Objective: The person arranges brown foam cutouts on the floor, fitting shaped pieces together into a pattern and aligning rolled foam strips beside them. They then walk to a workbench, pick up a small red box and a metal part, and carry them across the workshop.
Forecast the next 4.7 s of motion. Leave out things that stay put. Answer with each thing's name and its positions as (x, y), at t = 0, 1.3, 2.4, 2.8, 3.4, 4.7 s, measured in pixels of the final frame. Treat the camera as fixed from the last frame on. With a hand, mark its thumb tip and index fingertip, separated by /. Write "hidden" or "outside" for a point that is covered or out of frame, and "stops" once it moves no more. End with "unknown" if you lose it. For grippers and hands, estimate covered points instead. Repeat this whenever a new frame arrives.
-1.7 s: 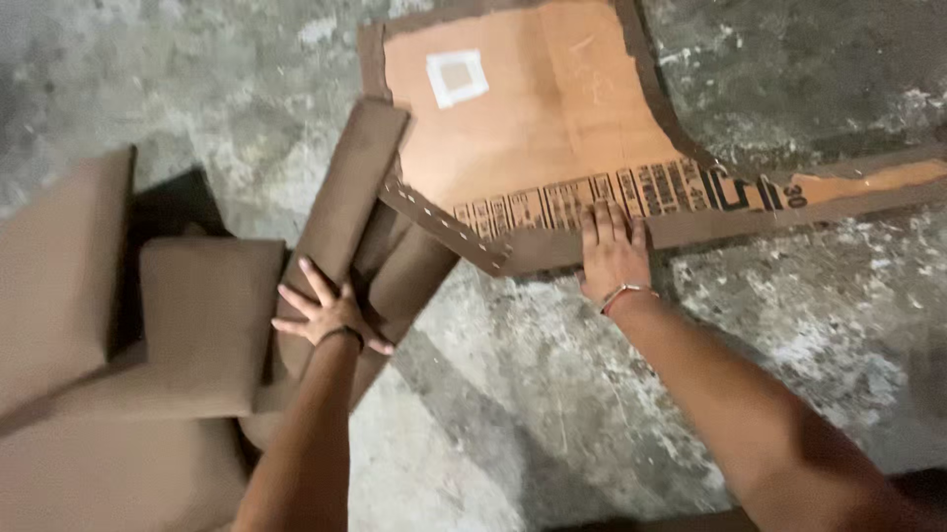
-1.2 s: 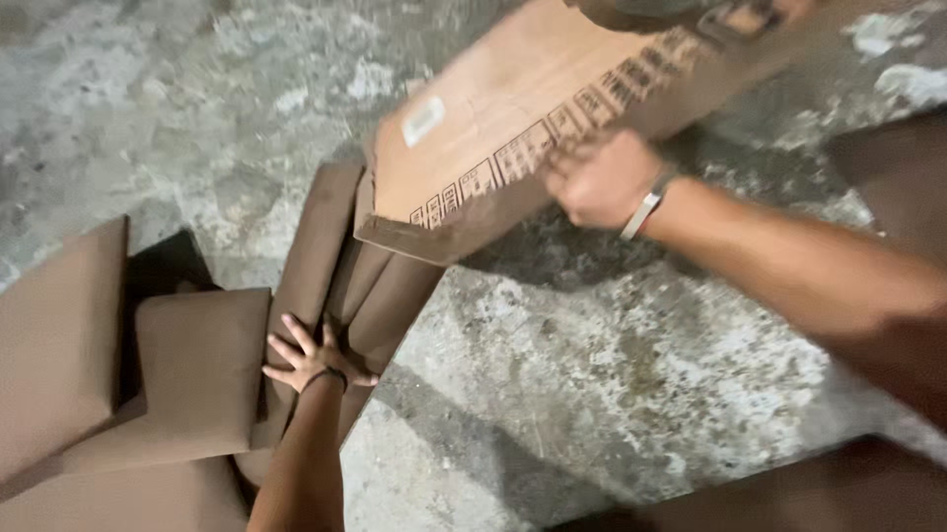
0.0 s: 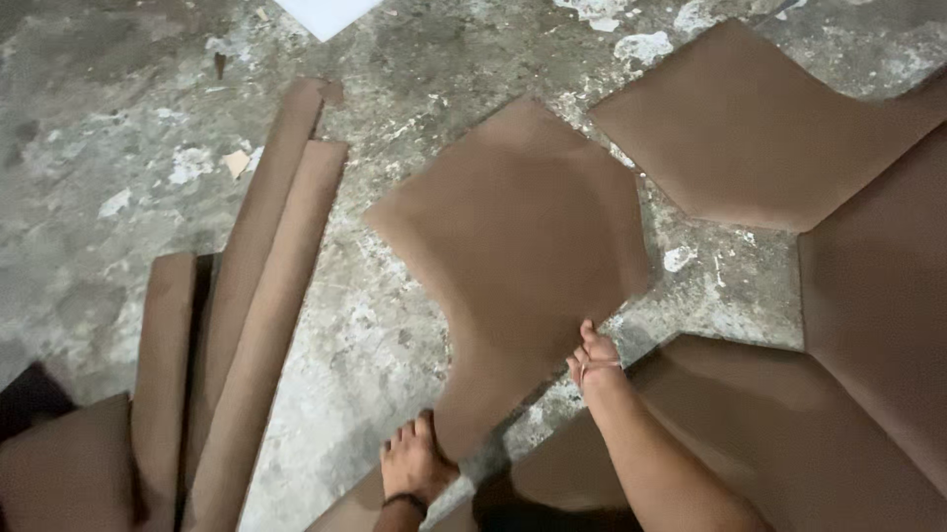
large brown panel with long tail: (518, 251) (539, 277) (533, 270) (535, 267) (540, 265) (542, 251)
left hand: (446, 466)/(425, 414) (483, 485)/(461, 428) (463, 464)/(449, 424) (452, 460)/(451, 425) (463, 487)/(452, 430) (446, 485)/(389, 471)
right hand: (586, 317)/(580, 315) (622, 390)/(616, 390) (641, 317)/(680, 304) (645, 323)/(681, 307) (647, 404)/(659, 377) (613, 462)/(653, 391)

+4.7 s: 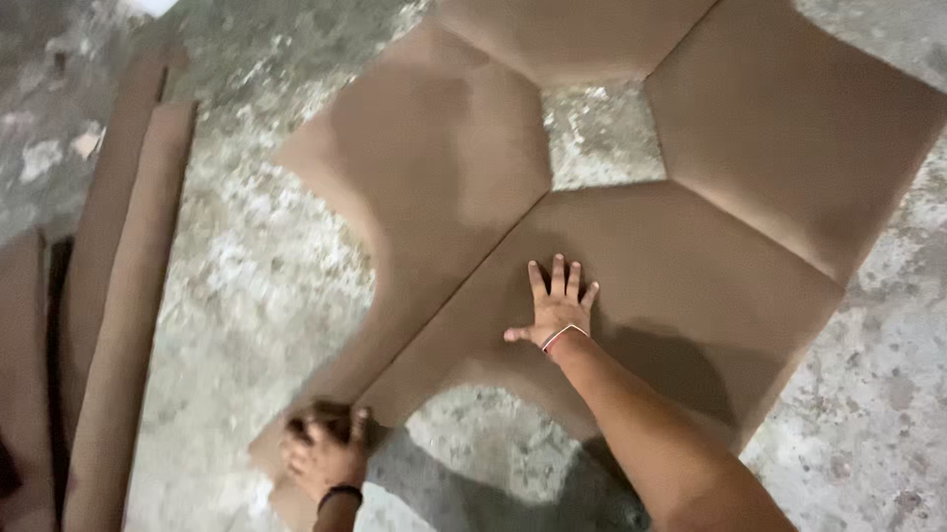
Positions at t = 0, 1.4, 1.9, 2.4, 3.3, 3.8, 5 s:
large brown panel with long tail: (429, 177) (428, 169) (414, 147) stops
small square brown pad: hidden outside outside outside outside (331, 327) (487, 286)
left hand: (361, 413)/(298, 412) (298, 451)/(276, 456) outside/(320, 531) outside outside/(9, 453) (113, 429)/(108, 405) (321, 344)/(327, 313)
right hand: (507, 340)/(534, 263) (532, 387)/(526, 321) (527, 344)/(530, 316) (292, 342)/(290, 316) (343, 336)/(356, 329) (253, 198)/(207, 219) (465, 206)/(429, 196)

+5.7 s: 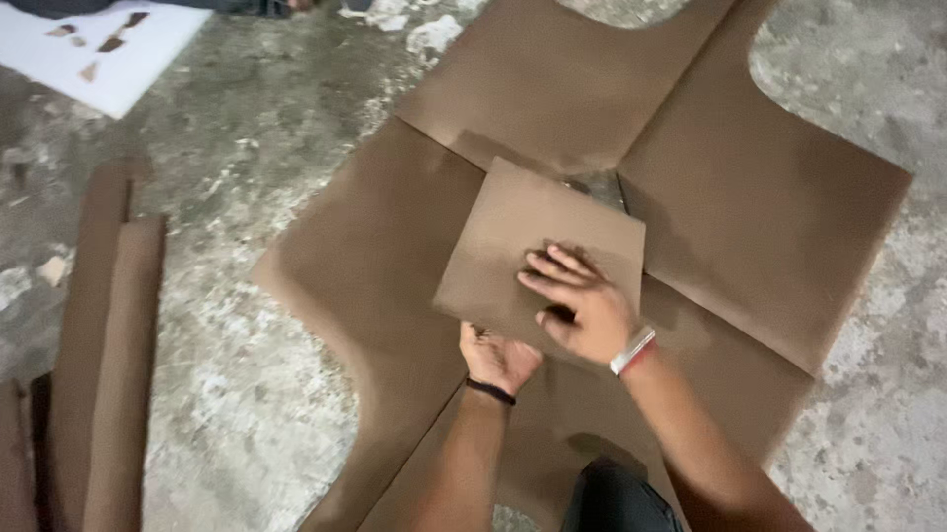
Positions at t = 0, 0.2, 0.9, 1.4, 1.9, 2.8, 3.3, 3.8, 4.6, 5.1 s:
large brown panel with long tail: (377, 266) (377, 266) (400, 265) (374, 257) (371, 256) (379, 252) (376, 254) (380, 252) (367, 254) (386, 236)
large brown panel with long tail: (755, 207) (755, 207) (755, 207) (755, 207) (754, 222) (757, 233) (758, 215) (759, 217) (744, 216) (744, 216)
small square brown pad: (545, 259) (562, 283) (587, 250) (554, 243) (568, 237) (570, 232) (567, 234) (567, 234) (575, 240) (576, 244)
left hand: (471, 312)/(515, 301) (494, 344)/(509, 346) (551, 332)/(521, 265) (514, 324)/(489, 259) (530, 314)/(505, 247) (518, 306)/(510, 263) (519, 313)/(510, 256) (522, 314)/(512, 258) (486, 255)/(477, 227) (486, 269)/(486, 236)
right hand: (546, 316)/(529, 281) (587, 338)/(599, 290) (628, 315)/(648, 250) (591, 278)/(631, 244) (620, 263)/(647, 238) (654, 271)/(669, 265) (709, 321)/(765, 275) (706, 323)/(772, 278) (602, 200)/(643, 173) (590, 170)/(641, 134)

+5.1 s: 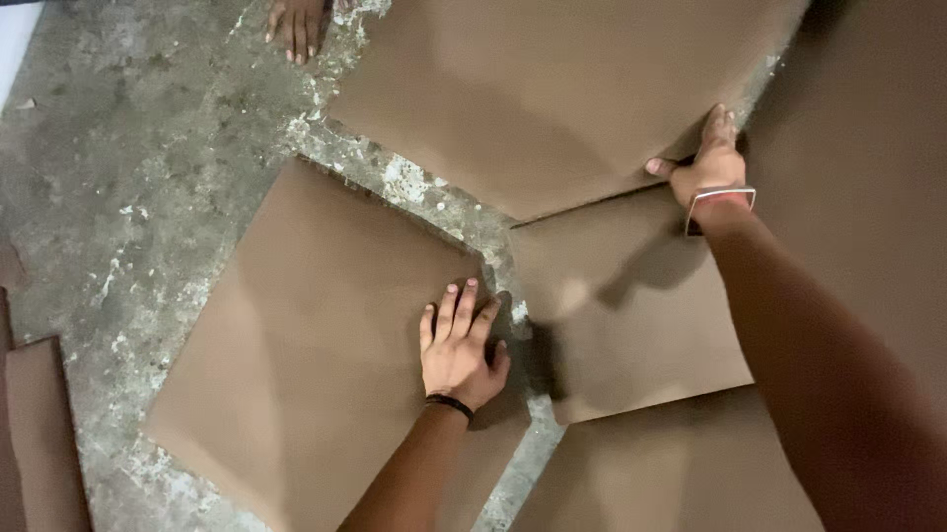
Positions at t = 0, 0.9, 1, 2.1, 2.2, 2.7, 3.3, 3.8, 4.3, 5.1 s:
large brown panel with long tail: (340, 347) (359, 323) (358, 320) (374, 306) (364, 313) (366, 319) (350, 327) stops
large brown panel with long tail: (666, 473) (666, 473) (666, 473) (666, 473) (666, 473) (666, 473) (666, 473) (666, 473) (666, 473) (701, 465)
large brown panel with long tail: (873, 207) (873, 207) (873, 207) (873, 207) (873, 207) (873, 207) (873, 207) (928, 218) outside outside
large brown panel with long tail: (562, 89) (560, 121) stops
small square brown pad: (629, 303) (636, 288) (637, 286) (638, 292) (640, 294) (618, 285) stops
left hand: (498, 348)/(492, 300) (319, 385)/(220, 414) (309, 394)/(216, 415) (411, 388)/(367, 343) (487, 416)/(430, 346) (523, 435)/(469, 329) (525, 455)/(489, 334) (507, 450)/(476, 331) (515, 448)/(475, 329) outside/(520, 509)
right hand: (640, 171)/(724, 102) (547, 291)/(573, 220) (547, 293)/(573, 222) (541, 298)/(567, 221) (541, 302)/(570, 225) (541, 290)/(570, 216) (675, 257)/(704, 245) outside (758, 386)/(833, 342) (632, 451)/(687, 393)

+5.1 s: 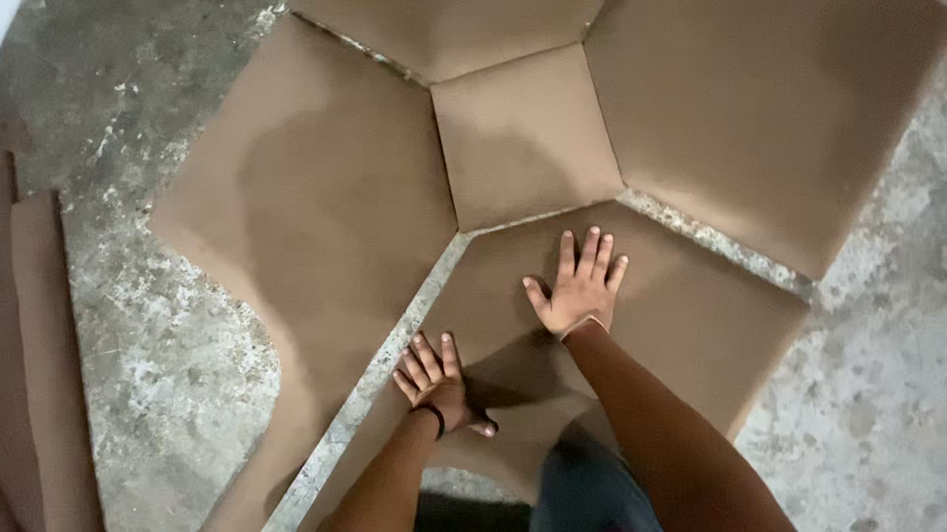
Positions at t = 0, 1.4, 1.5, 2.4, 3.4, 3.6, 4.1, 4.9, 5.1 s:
large brown panel with long tail: (607, 332) (586, 313) (586, 315) (480, 299) stops
brown pad with one rounded corner: hidden hidden hidden outside outside outside outside outside (102, 469)
left hand: (495, 434)/(441, 332) (450, 440)/(411, 355) (429, 450)/(388, 371) (402, 472)/(386, 434) outside outside outside outside outside
right hand: (528, 279)/(573, 233) (517, 465)/(466, 363) (517, 467)/(469, 367) (510, 468)/(461, 385) outside/(159, 525) (221, 517)/(216, 494) (315, 436)/(328, 416) (120, 468)/(174, 433) (210, 381)/(281, 349)

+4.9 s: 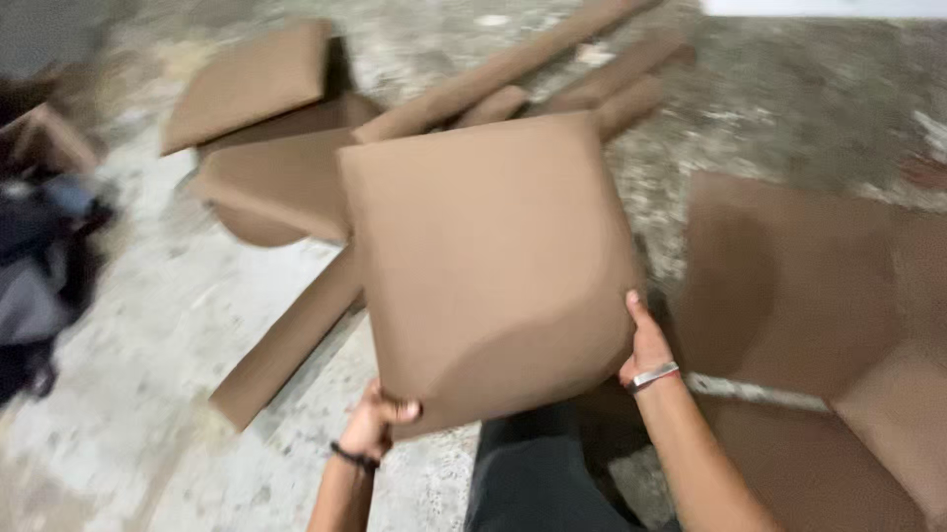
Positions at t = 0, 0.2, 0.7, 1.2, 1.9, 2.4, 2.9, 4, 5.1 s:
brown pad with one rounded corner: (488, 266) (590, 271) (626, 271) (593, 243) (604, 241) (578, 220) stops
brown pad with one rounded corner: (281, 180) (281, 180) (281, 180) (281, 180) (281, 180) (291, 182) (292, 141) (330, 178) (700, 396)
left hand: (421, 408)/(426, 371) (478, 337)/(482, 312) (524, 324)/(521, 309) (497, 280)/(490, 266) (508, 308)/(500, 290) (330, 229)/(322, 239) (350, 211)/(359, 209) (372, 247)/(380, 274) (567, 412)/(555, 369)
right hand: (632, 296)/(614, 297) (693, 322)/(687, 338) (711, 309)/(725, 339) (666, 281)/(675, 300) (615, 319)/(621, 313) (503, 299)/(510, 271) (507, 273)/(512, 266) (450, 258)/(449, 255) (765, 501)/(798, 489)

